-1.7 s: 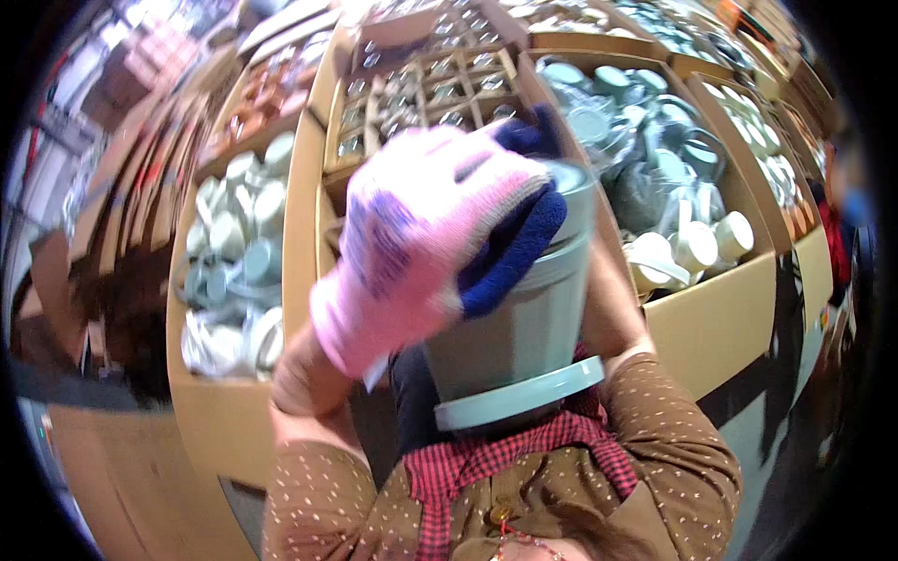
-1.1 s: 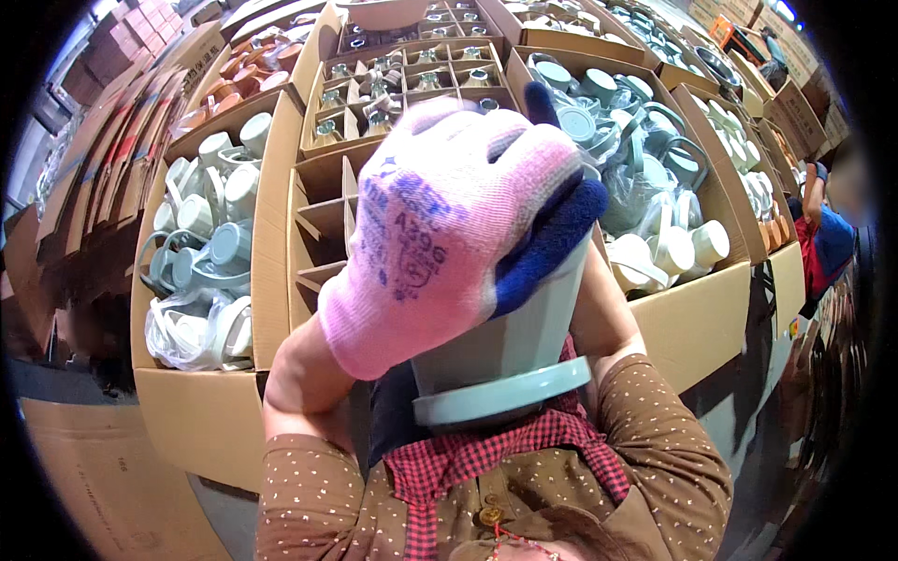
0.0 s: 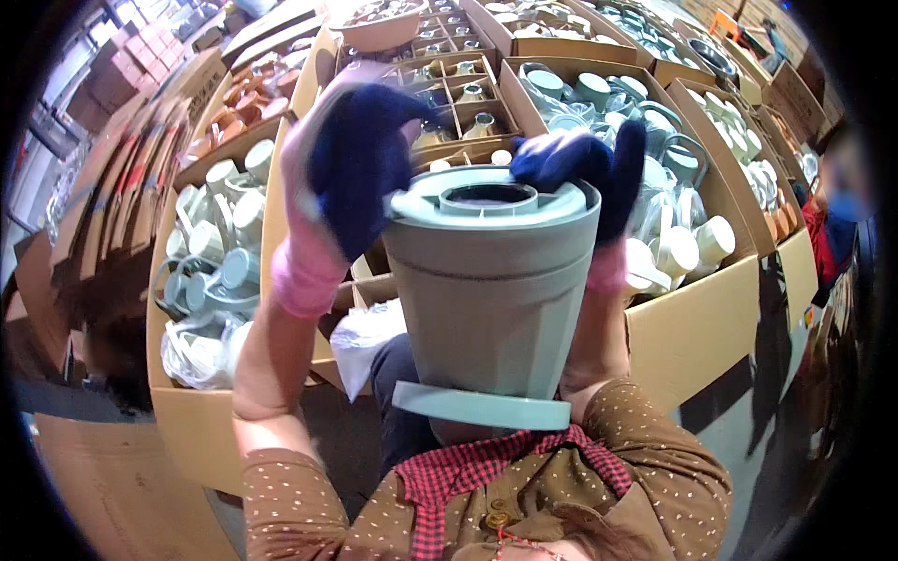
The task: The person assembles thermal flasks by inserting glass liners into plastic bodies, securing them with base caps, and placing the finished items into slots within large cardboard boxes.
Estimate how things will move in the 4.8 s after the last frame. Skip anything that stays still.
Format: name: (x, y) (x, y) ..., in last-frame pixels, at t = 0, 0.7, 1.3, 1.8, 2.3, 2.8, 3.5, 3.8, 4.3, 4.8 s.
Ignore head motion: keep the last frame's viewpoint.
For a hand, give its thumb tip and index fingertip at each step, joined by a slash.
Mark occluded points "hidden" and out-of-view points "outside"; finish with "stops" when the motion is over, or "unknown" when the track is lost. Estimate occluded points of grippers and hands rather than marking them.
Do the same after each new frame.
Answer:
teal plastic flask body with handle: (488, 316) (490, 350) (510, 304) (508, 289) (508, 288) (487, 287) (516, 398) (589, 421) (804, 256) (714, 170)
round teal base cap: (491, 208) (392, 199) (516, 186) (523, 186) (518, 184) (484, 188) hidden hidden hidden hidden
translucent plastic bag: (368, 341) (401, 321) (410, 315) (365, 228) (361, 275) (488, 134) (539, 283) (451, 283) (823, 298) (706, 187)
left hand: (412, 147)/(415, 108) (567, 182)/(561, 145) (364, 306)/(368, 303) (275, 261)/(268, 242) (368, 232)/(381, 223) (393, 155)/(401, 139) (502, 379)/(535, 355) (390, 322)/(392, 302) (679, 211)/(708, 158) (672, 226)/(667, 191)
right hand: (641, 146)/(552, 174) (573, 139)/(508, 145) (501, 145)/(485, 143) (496, 149)/(477, 129) (507, 111)/(476, 107) (567, 133)/(557, 113) (488, 542)/(488, 502) (750, 338)/(715, 312) (853, 311)/(852, 279) (775, 162)/(766, 146)

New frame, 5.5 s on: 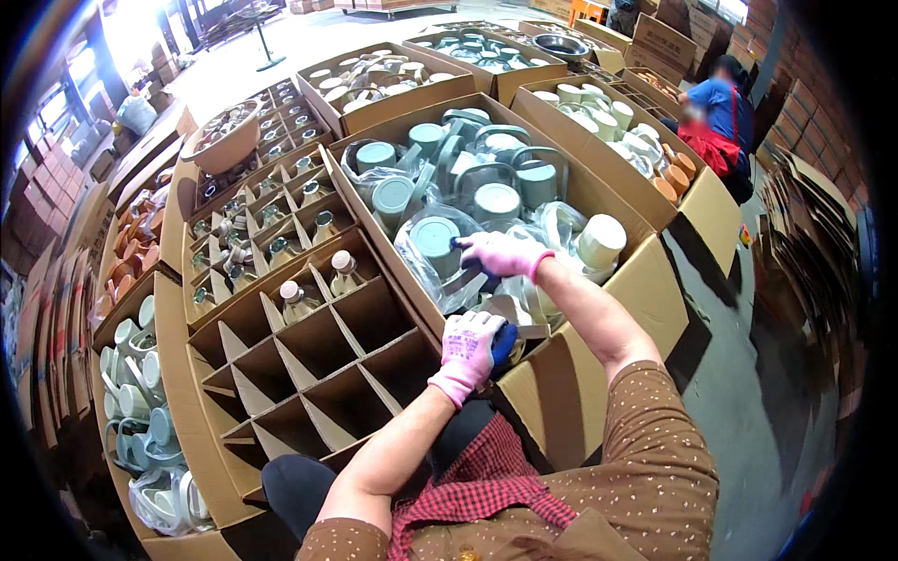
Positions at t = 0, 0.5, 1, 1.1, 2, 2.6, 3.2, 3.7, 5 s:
teal plastic flask body with handle: (537, 189) (510, 197) (527, 202) (555, 202) (347, 498) (312, 456) (313, 434) (314, 428) (352, 419)
round teal base cap: hidden hidden hidden hidden hidden (278, 348) (295, 342) (285, 336) (315, 310)
translucent plastic bag: hidden (499, 224) (513, 230) (517, 221) (293, 368) (250, 279) (388, 396) stops
silvery glass flask liner: (296, 304) (296, 304) (296, 304) (296, 304) hidden hidden hidden hidden (205, 266)
left hand: (508, 332)/(502, 326) (512, 335)/(507, 324) (505, 328)/(501, 318) (503, 323)/(499, 313) (274, 398)/(272, 345) (135, 336)/(130, 294) (201, 296)/(274, 268) (197, 355)/(244, 297) (135, 280)/(142, 282)
right hand: (482, 259)/(465, 260) (489, 191)/(499, 163) (543, 173)/(560, 162) (615, 178)/(627, 160) (271, 347)/(294, 341) (294, 288)/(265, 290) (313, 285)/(295, 304) (337, 302)/(322, 253) (319, 312)/(310, 277)

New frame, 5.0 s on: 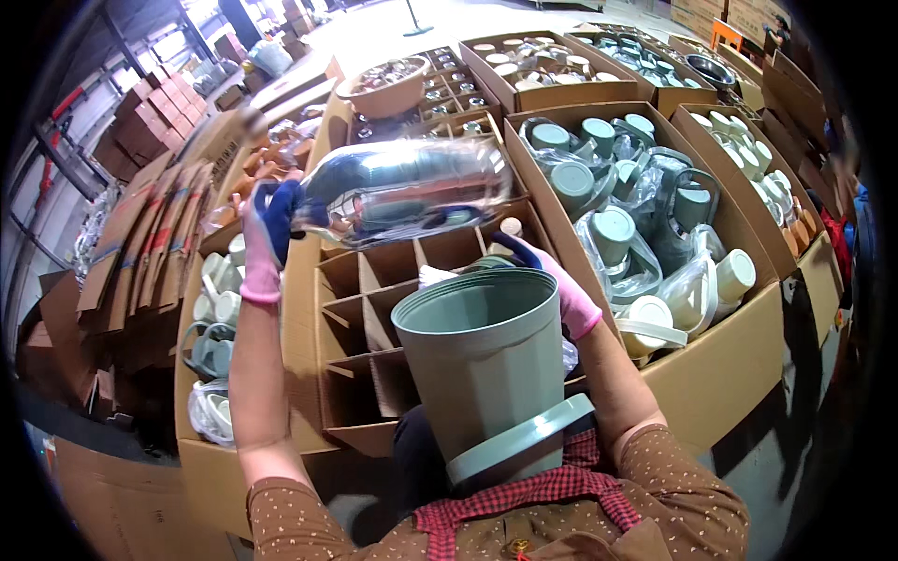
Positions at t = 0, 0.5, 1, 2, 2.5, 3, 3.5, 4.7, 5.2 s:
teal plastic flask body with handle: (491, 379) (491, 379) (460, 393) (459, 406) (459, 406) (459, 406) (464, 400) (471, 395) (488, 398)
round teal base cap: (491, 264) (608, 283) (570, 338) (502, 153) (323, 186) (415, 257) (433, 305) (460, 295) (506, 292)
silvery glass flask liner: (400, 189) (437, 206) (428, 323) (426, 351) (426, 351) (426, 351) hidden hidden hidden
left hand: (304, 185)/(309, 190) (346, 212)/(349, 149) (404, 289)/(417, 277) (360, 234)/(396, 198) (286, 242)/(259, 195) (365, 312)/(347, 221) (353, 321)/(403, 290) (383, 280)/(406, 275) (435, 312)/(444, 290)
right hand: (497, 266)/(492, 231) (553, 174)/(531, 200) (549, 280)/(502, 274) (578, 146)/(556, 104) (433, 222)/(415, 176) (508, 175)/(450, 162) (488, 275)/(465, 268) (571, 181)/(532, 232) (550, 181)/(494, 228)

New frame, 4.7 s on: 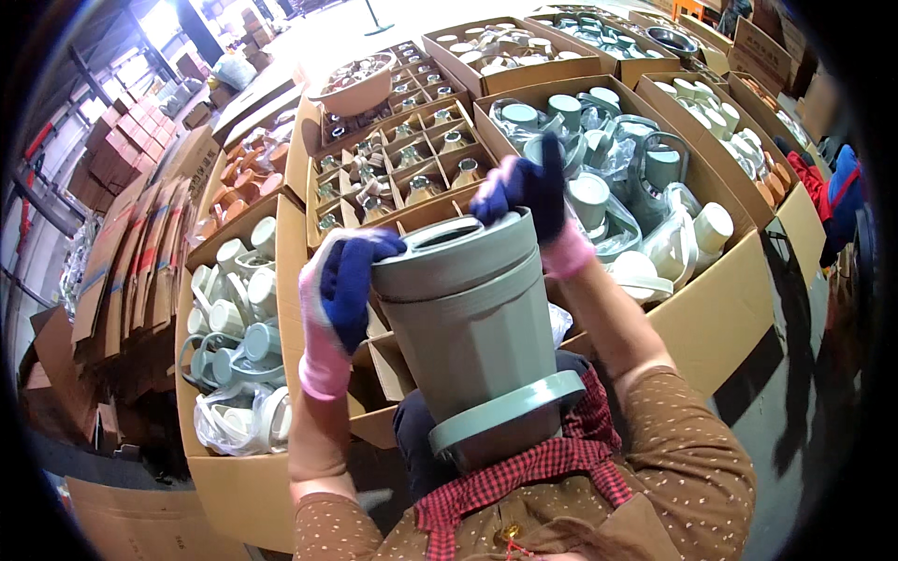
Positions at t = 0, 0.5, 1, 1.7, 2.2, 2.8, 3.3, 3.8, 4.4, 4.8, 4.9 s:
teal plastic flask body with handle: (474, 353) (489, 356) (485, 353) (494, 378) (494, 382) (489, 340) (474, 339) (489, 333) (484, 337) (478, 338) (481, 345)
round teal base cap: (453, 252) (493, 246) (463, 255) (397, 260) (399, 257) (468, 248) (455, 246) (474, 236) (469, 244) (459, 248) (458, 252)
translucent plastic bag: (558, 323) hidden hidden hidden hidden (451, 323) (454, 322) (442, 312) (429, 298) (425, 315) (418, 301)
left hand: (384, 239)/(404, 235) (434, 264)/(440, 243) (416, 259)/(425, 239) (565, 231)/(534, 208) (544, 219)/(532, 198) (415, 302)/(422, 296) (427, 320)/(433, 318) (434, 332)/(446, 311) (440, 336)/(455, 320) (393, 327)/(399, 303) (441, 346)/(452, 320)
right hand: (542, 145)/(511, 191) (522, 148)/(477, 194) (563, 154)/(513, 210) (548, 176)/(498, 198) (551, 163)/(501, 199) (468, 222)/(449, 222) (445, 234)/(442, 221) (466, 191)/(453, 207) (478, 233)/(450, 216) (442, 211)/(430, 228) (443, 227)/(432, 233)

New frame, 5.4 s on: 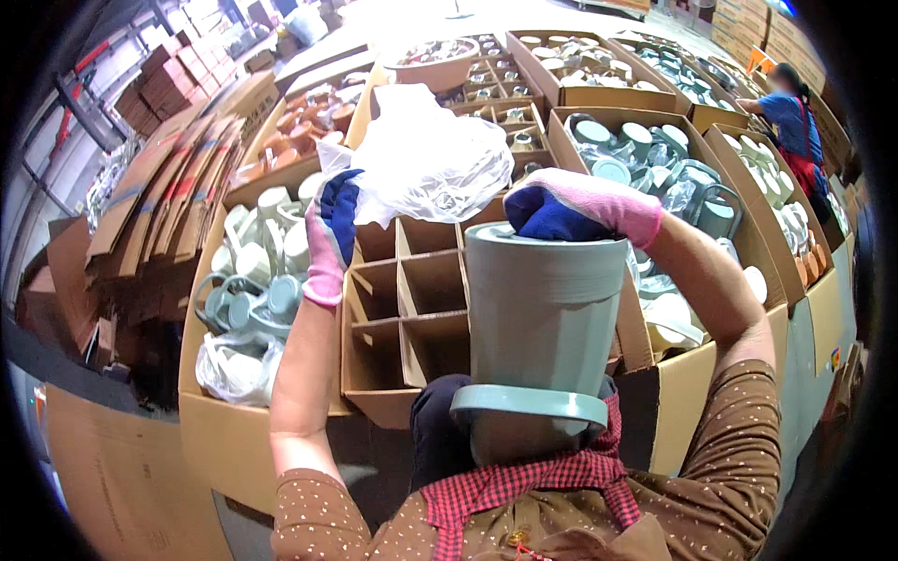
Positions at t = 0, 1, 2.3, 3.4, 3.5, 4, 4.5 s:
teal plastic flask body with handle: (540, 344) (531, 350) hidden (739, 232) (722, 234) (693, 238) (693, 238)
translucent plastic bag: (425, 157) (529, 225) (805, 343) (726, 240) (715, 244) (691, 248) (691, 248)
left hand: (352, 191)/(356, 177) (416, 271)/(424, 249) (739, 68)/(758, 54) (632, 234)/(635, 222) (632, 235)/(632, 222) (634, 248)/(629, 230) (635, 244)/(631, 225)
right hand: (521, 222)/(527, 216) (617, 272)/(620, 254) unknown

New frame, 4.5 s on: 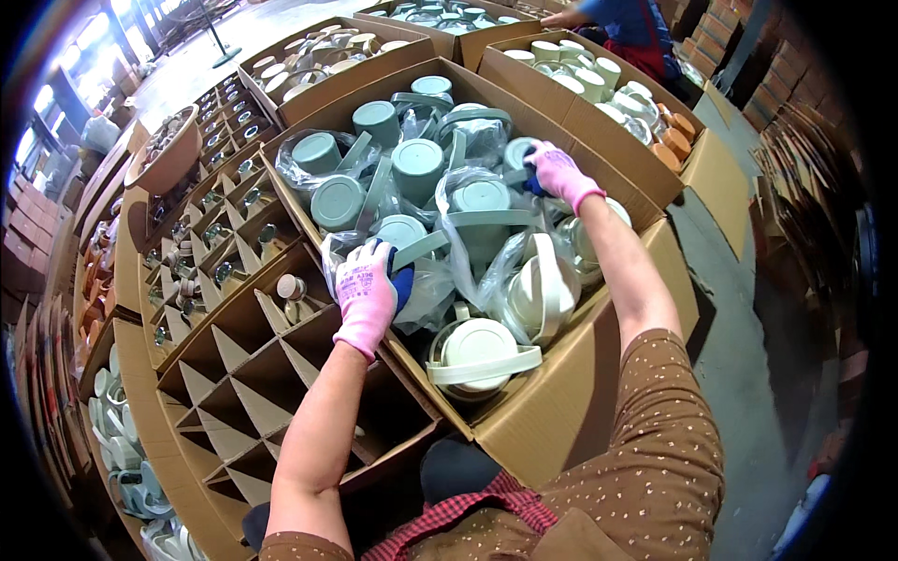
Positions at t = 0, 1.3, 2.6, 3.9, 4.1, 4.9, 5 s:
teal plastic flask body with handle: (522, 165) (328, 514) (285, 539) (309, 492) (359, 478) (343, 472) (343, 472)
round teal base cap: hidden hidden (190, 470) (242, 394) (253, 335) (300, 316) (296, 317)
translucent plastic bag: hidden (287, 414) (223, 471) stops
left hand: (402, 268)/(387, 247) (175, 415)/(194, 389) (139, 388)/(166, 361) (153, 409)/(193, 315) (184, 301)/(221, 281) (296, 286)/(293, 281) (270, 267)/(268, 260)
right hand: (530, 166)/(526, 157) outside (182, 456)/(199, 439) (318, 384)/(294, 304) (375, 294)/(356, 256) (320, 300)/(324, 281) (318, 304)/(319, 285)

